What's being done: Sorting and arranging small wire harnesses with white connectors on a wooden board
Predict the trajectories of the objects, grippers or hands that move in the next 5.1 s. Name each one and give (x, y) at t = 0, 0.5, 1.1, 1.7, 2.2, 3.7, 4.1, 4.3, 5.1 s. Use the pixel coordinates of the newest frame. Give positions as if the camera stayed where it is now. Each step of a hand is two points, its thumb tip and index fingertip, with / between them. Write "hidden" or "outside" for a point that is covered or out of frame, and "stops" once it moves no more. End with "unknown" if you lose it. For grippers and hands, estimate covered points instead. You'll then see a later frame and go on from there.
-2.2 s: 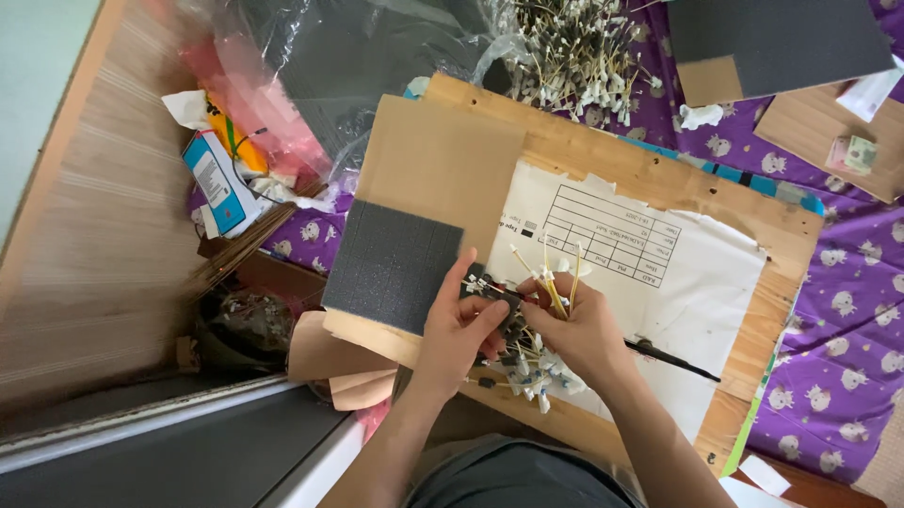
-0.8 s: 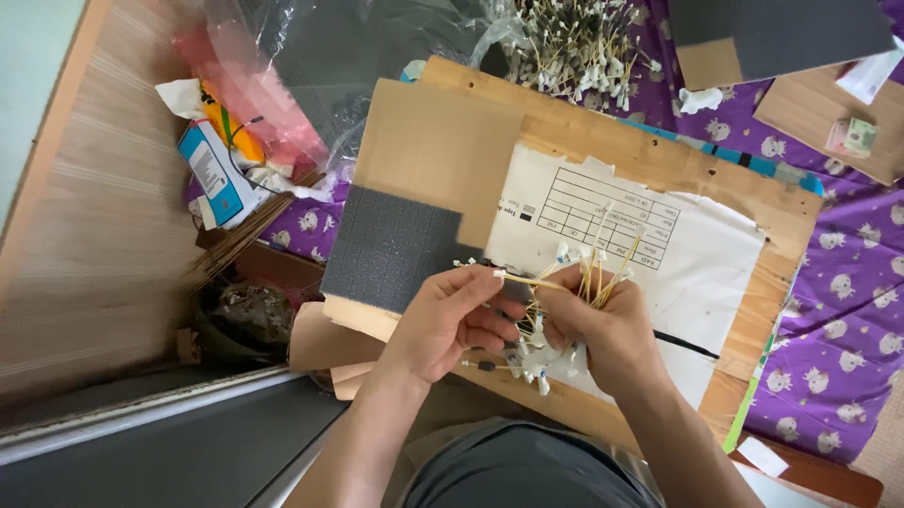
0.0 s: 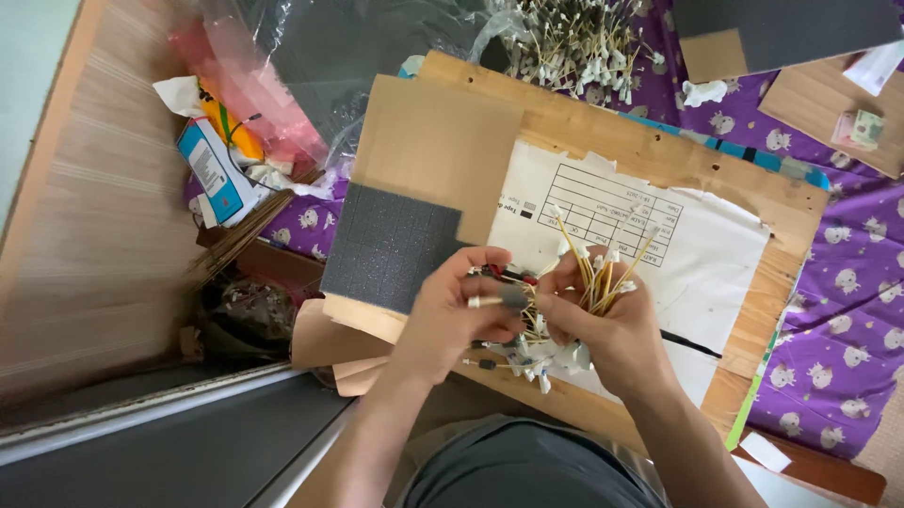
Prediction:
bunch of yellow wires with white connectors: (596, 282) (604, 275) (632, 276) (550, 278) (556, 278) (588, 292) (591, 303) (580, 293) (659, 267)
small grey foam square: hidden hidden hidden hidden (433, 220) (524, 314) (516, 295) (516, 297) hidden
left hand: (516, 310)/(509, 259) (521, 328)/(514, 246) (500, 315)/(502, 306) (446, 234)/(462, 203) (444, 230)/(425, 221) (514, 307)/(523, 294) (491, 284)/(509, 265) (488, 282)/(504, 249) (519, 304)/(531, 298)
right hand: (535, 303)/(558, 277) (544, 297)/(562, 268) (589, 255)/(574, 271) (521, 289)/(519, 278) (529, 298)/(521, 280) (546, 304)/(545, 301) (541, 316)/(539, 314) (540, 311)/(538, 309) (617, 248)/(585, 247)

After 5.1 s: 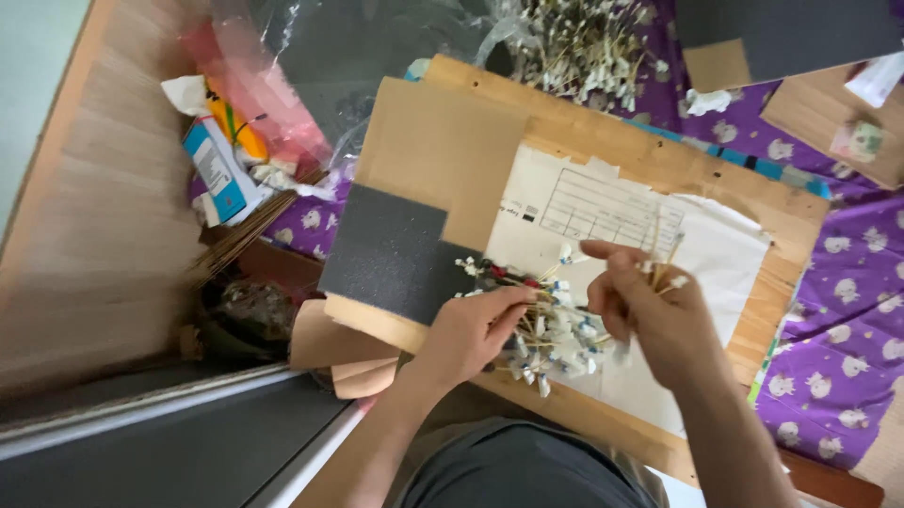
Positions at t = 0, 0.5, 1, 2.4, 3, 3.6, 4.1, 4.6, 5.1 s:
bunch of yellow wires with white connectors: (660, 272) (558, 292) (548, 280) (563, 287) (565, 288) (586, 286) (599, 292) stops
left hand: (520, 308)/(532, 302) (544, 297)/(549, 285) (475, 264)/(482, 262) (507, 291)/(501, 294) (511, 288)/(503, 296) (486, 292)/(507, 319) (525, 318)/(520, 281) (501, 298)/(507, 254) (528, 316)/(534, 278)
right hand: (619, 253)/(586, 252) (532, 320)/(536, 335) (520, 289)/(523, 277) (527, 294)/(524, 278) (530, 296)/(524, 281) (533, 285)/(539, 279) (539, 302)/(546, 294) (543, 308)/(540, 304) (541, 306)/(533, 307)

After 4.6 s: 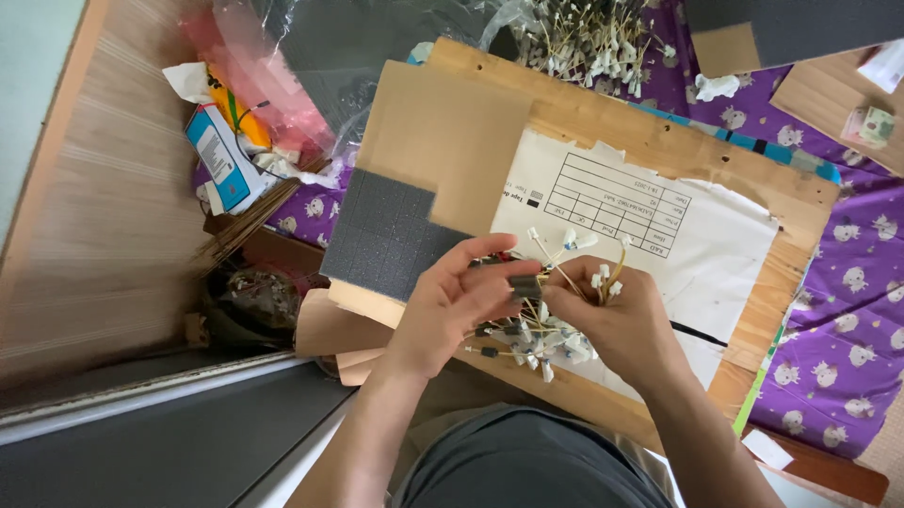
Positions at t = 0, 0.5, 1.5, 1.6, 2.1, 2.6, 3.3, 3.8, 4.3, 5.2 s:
bunch of yellow wires with white connectors: (602, 282) (599, 281) (541, 278) (548, 275) (553, 271) (554, 275) (554, 276) (582, 274) (591, 295) (630, 266)
small grey foam square: hidden hidden hidden (427, 209) (437, 232) (505, 284) (512, 281) (522, 273) (523, 293) hidden
left hand: (506, 287)/(512, 242) (533, 305)/(540, 266) (428, 218)/(440, 197) (425, 222)/(435, 205) (428, 233)/(409, 234) (493, 294)/(487, 285) (507, 273)/(498, 281) (498, 282)/(530, 298) (524, 306)/(520, 269) (514, 297)/(511, 280)
right hand: (548, 298)/(546, 293) (547, 295)/(539, 297) (526, 283)/(518, 260) (532, 285)/(521, 262) (532, 283)/(520, 266) (527, 283)/(514, 265) (531, 289)/(515, 268) (539, 273)/(542, 268) (545, 295)/(539, 290) (578, 233)/(550, 242)

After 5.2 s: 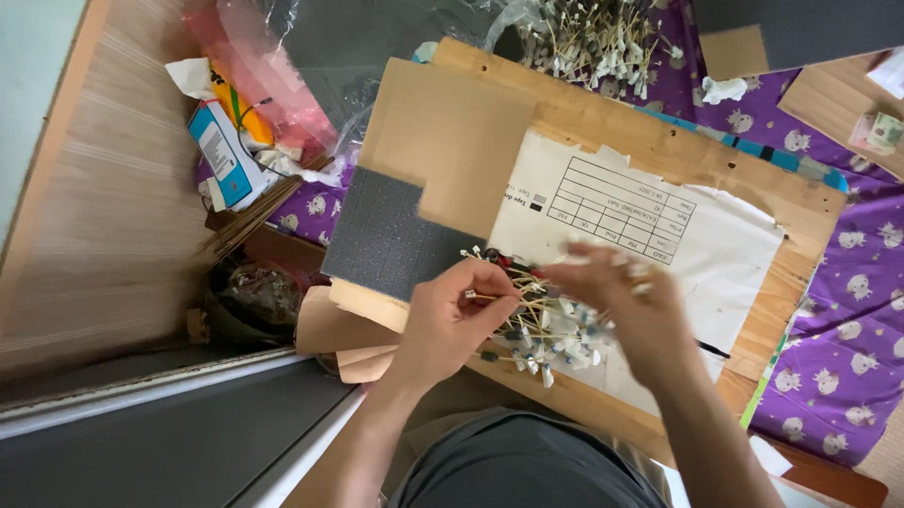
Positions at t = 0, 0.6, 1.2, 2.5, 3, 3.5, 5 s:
bunch of yellow wires with white connectors: (633, 275) (560, 278) (560, 280) (569, 283) (590, 296) (597, 299) (564, 295)
small grey foam square: hidden hidden (411, 199) (514, 292) (515, 264) (517, 285) hidden
left hand: (515, 304)/(512, 287) (492, 257)/(492, 253) (410, 221)/(419, 200) (516, 273)/(504, 280) (470, 262)/(519, 279) (519, 301)/(513, 270) (557, 296)/(549, 271)
right hand: (581, 241)/(552, 249) (524, 283)/(513, 268) (531, 295)/(525, 274) (535, 291)/(526, 271) (535, 292)/(534, 280) (537, 296)/(536, 287) (550, 303)/(533, 305)

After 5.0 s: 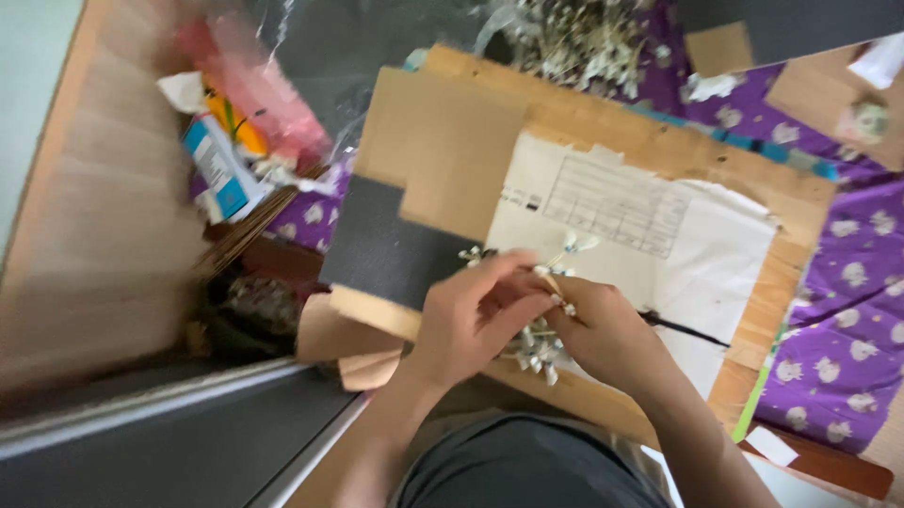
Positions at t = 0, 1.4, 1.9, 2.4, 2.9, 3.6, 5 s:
bunch of yellow wires with white connectors: (558, 294) (549, 281) (561, 279) (558, 288) (578, 299) (579, 303) (557, 287)
small grey foam square: hidden (378, 197) (506, 285) (516, 288) (520, 290) (522, 293) hidden
left hand: (550, 295)/(542, 270) (404, 213)/(373, 202) (505, 298)/(500, 295) (518, 275)/(506, 280) (484, 262)/(526, 280) (516, 301)/(506, 253) (382, 236)/(396, 200)
right hand: (544, 302)/(528, 305) (533, 289)/(529, 276) (535, 283)/(532, 269) (535, 288)/(531, 273) (543, 297)/(537, 290) (546, 303)/(537, 296) (533, 284)/(529, 263)

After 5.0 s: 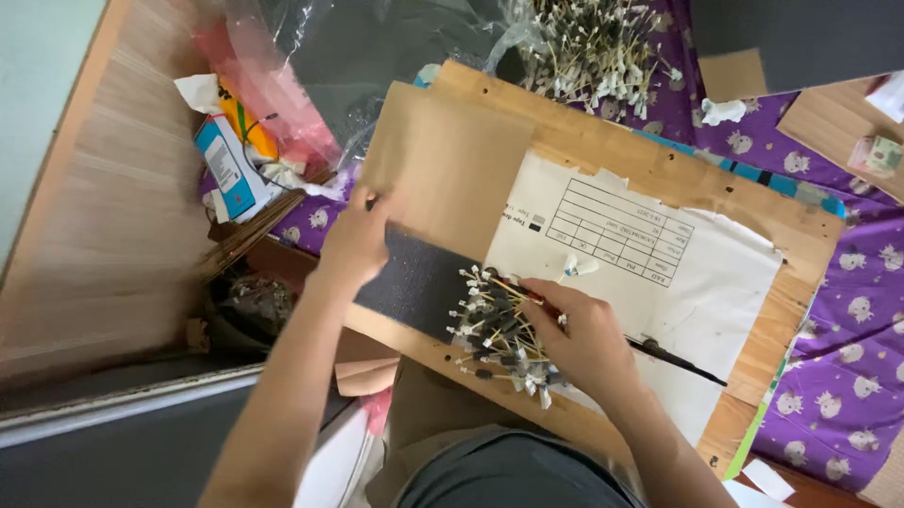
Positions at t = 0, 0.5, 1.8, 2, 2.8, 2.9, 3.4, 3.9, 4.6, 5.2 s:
bunch of yellow wires with white connectors: (551, 310) (555, 311) (577, 315) (576, 333) (575, 337) (582, 337) (639, 314) (504, 280) hidden hidden
small grey foam square: hidden (373, 197) (515, 303) (514, 299) (513, 319) (516, 323) hidden hidden hidden hidden
left hand: (380, 248)/(397, 212) (400, 222)/(359, 213) (484, 308)/(516, 340) (458, 269)/(520, 290) (486, 303)/(496, 259) (503, 327)/(501, 263) (503, 309)/(509, 298) (476, 265)/(477, 265) (378, 220)/(370, 206) (382, 220)/(378, 203)
right hand: (527, 307)/(524, 284) (530, 309)/(525, 288) (537, 299)/(534, 296) (541, 326)/(532, 319) (538, 327)/(531, 327) (536, 328)/(531, 332) (611, 280)/(578, 267) (523, 301)/(512, 276) (535, 309)/(528, 260) (531, 311)/(525, 270)

